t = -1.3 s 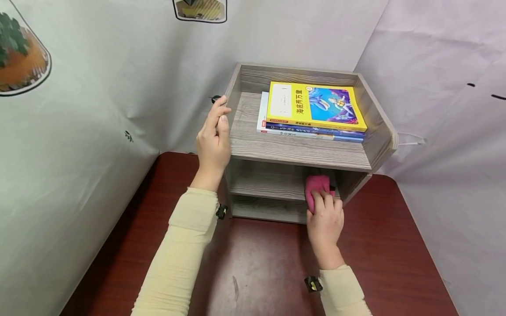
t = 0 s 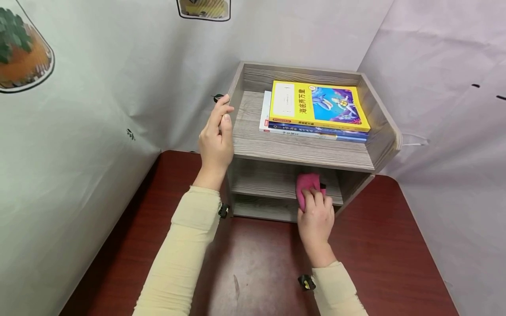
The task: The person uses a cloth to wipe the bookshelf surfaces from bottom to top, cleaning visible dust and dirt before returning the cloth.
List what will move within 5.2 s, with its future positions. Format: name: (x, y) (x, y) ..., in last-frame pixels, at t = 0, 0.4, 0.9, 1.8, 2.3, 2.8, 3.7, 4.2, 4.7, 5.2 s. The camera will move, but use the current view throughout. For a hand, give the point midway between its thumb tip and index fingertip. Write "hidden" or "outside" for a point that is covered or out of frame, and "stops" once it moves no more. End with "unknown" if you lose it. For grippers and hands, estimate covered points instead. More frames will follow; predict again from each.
pink cloth: (308, 188) (302, 186) (293, 186) (281, 185) (276, 185) (270, 184) (259, 183) (253, 182) (243, 180) (239, 182)
right hand: (303, 198) (296, 199) (286, 198) (273, 197) (268, 196) (262, 195) (252, 195) (245, 194) (235, 194) (230, 191)

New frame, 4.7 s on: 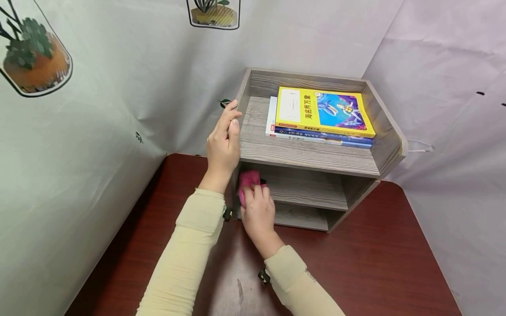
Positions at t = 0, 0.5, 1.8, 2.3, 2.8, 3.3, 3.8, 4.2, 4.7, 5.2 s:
pink cloth: (249, 183) (245, 185) (242, 176) (240, 178) (299, 183) (383, 114) (380, 133) (375, 141) (363, 149) (359, 152)
left hand: (233, 116) (233, 116) (234, 116) (235, 117) (229, 114) (233, 161) stops
right hand: (241, 197) (236, 194) (237, 175) (235, 182) (303, 183) (385, 128) (366, 144) (362, 156) (353, 163) (353, 165)

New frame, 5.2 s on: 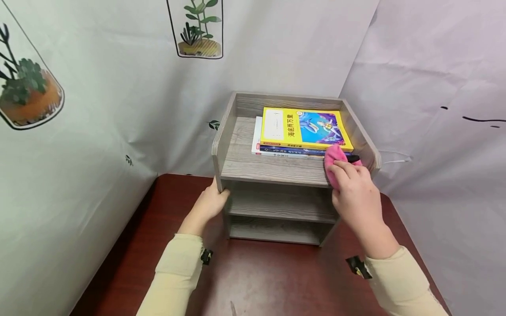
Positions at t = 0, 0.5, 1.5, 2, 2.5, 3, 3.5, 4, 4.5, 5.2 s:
pink cloth: (338, 164) (331, 163) (329, 164) (326, 164) (320, 163) (317, 163) (310, 163) (303, 162) (300, 161) (296, 161)
right hand: (334, 176) (325, 175) (323, 178) (320, 179) (313, 179) (309, 179) (302, 178) (294, 177) (291, 177) (286, 175)

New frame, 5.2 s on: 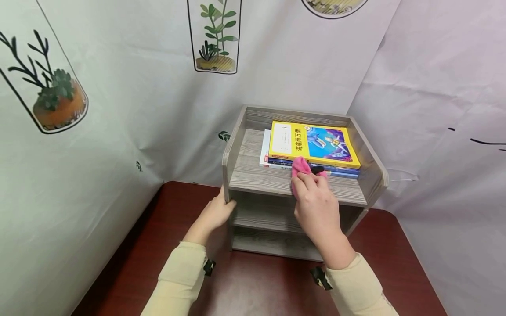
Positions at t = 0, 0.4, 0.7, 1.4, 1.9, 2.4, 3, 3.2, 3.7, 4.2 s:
pink cloth: (304, 173) (299, 172) (296, 171) (288, 171) (283, 170) (279, 168) (273, 168) (271, 167) (263, 166) (249, 165)
right hand: (294, 187) (289, 186) (286, 186) (279, 185) (275, 184) (269, 184) (264, 183) (263, 183) (254, 182) (240, 181)

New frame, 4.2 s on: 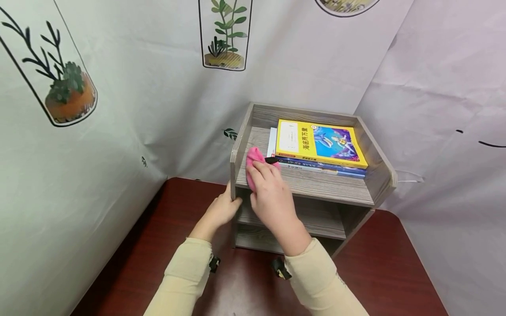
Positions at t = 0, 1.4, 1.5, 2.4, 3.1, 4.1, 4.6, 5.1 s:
pink cloth: (257, 163) (246, 160) (246, 160) (252, 152) (254, 139) (257, 127) (253, 141) (246, 160)
right hand: (248, 178) (242, 171) (242, 170) (247, 156) (252, 142) (251, 120) (245, 134) (238, 154)

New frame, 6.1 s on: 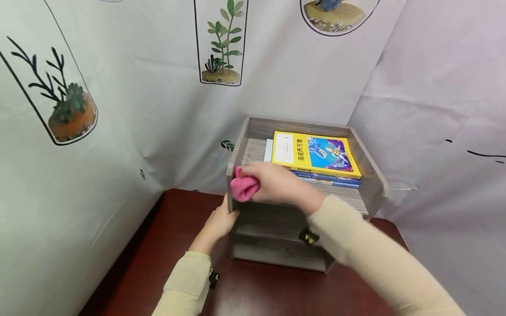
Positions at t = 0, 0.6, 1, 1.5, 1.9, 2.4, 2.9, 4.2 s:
pink cloth: (244, 186) (267, 115) (253, 120) (264, 115) (271, 119) (282, 122) (293, 126) (354, 130)
right hand: (246, 189) (266, 113) (254, 119) (253, 125) (263, 126) (275, 125) (286, 127) (335, 132)

